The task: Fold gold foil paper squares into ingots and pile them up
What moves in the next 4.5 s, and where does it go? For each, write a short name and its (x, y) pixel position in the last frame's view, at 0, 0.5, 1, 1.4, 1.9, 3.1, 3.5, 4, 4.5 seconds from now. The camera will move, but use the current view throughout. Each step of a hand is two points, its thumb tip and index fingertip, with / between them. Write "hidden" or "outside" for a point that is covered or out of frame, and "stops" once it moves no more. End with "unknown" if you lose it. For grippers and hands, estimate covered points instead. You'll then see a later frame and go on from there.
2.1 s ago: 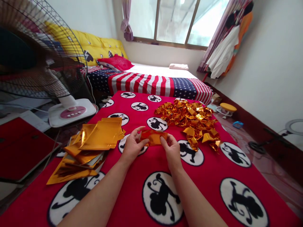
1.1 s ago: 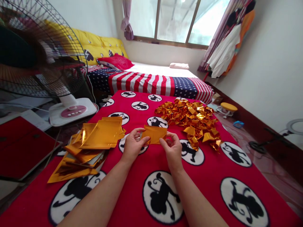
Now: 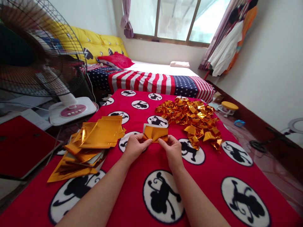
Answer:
gold foil paper sheet: (155, 134) (156, 137) (155, 140) (155, 140) (156, 140) (155, 140) (155, 141) (155, 142) (153, 145)
left hand: (154, 140)/(152, 142) (153, 139)/(147, 127) (151, 135)/(149, 138) (151, 135)/(147, 140) (151, 135)/(147, 141) (151, 134)/(147, 140) (150, 134)/(146, 141) (148, 135)/(144, 144) (148, 141)/(142, 146)
right hand: (160, 138)/(161, 139) (163, 136)/(169, 132) (164, 136)/(162, 140) (165, 135)/(163, 141) (166, 135)/(165, 143) (166, 136)/(165, 141) (166, 136)/(165, 141) (165, 136)/(164, 143) (162, 140)/(163, 144)

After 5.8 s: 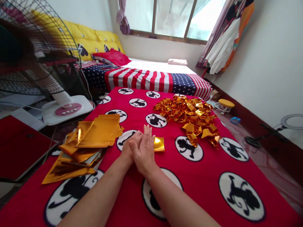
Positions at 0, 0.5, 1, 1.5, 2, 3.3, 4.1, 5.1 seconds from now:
gold foil paper sheet: (156, 144) (150, 144) stops
left hand: (144, 140)/(146, 142) (149, 148)/(148, 142) (147, 152)/(147, 136) (148, 146)/(146, 132) (147, 137)/(145, 140) stops
right hand: (128, 140)/(143, 126) (143, 155)/(151, 137) (160, 146)/(167, 131) (161, 140)/(167, 129) (163, 137)/(162, 141) (162, 138)/(161, 141) (162, 138)/(162, 140) (163, 137)/(163, 143)

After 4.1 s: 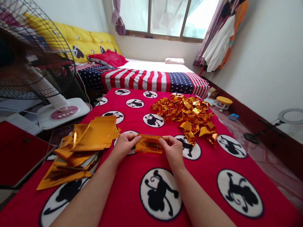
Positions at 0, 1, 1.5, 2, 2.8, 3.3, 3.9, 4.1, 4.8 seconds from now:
gold foil paper sheet: (149, 144) (150, 144) (150, 144) (149, 146) (149, 146) (151, 145) (140, 142) (143, 144) (146, 142)
left hand: (143, 137)/(142, 142) (144, 138)/(143, 143) (144, 138)/(142, 143) (142, 139)/(142, 140) (145, 147)/(147, 141) (143, 145)/(145, 144) (166, 159)/(167, 139) (175, 167)/(173, 143) (160, 158)/(157, 139)
right hand: (160, 138)/(159, 140) (161, 137)/(161, 142) (160, 137)/(160, 141) (159, 138)/(159, 143) (158, 138)/(160, 139) (117, 170)/(139, 139) (146, 164)/(152, 144) (149, 163)/(150, 144) (147, 165)/(153, 143)

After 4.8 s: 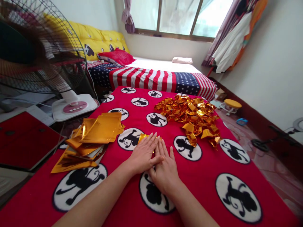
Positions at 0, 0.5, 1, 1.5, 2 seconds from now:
left hand: (161, 157)/(159, 137) (147, 150)/(148, 137) (147, 153)/(148, 136) (143, 145)/(145, 144) (141, 139)/(143, 141)
right hand: (148, 162)/(154, 141) (145, 157)/(154, 137) (147, 151)/(157, 135) (162, 150)/(163, 134) (160, 145)/(161, 137)

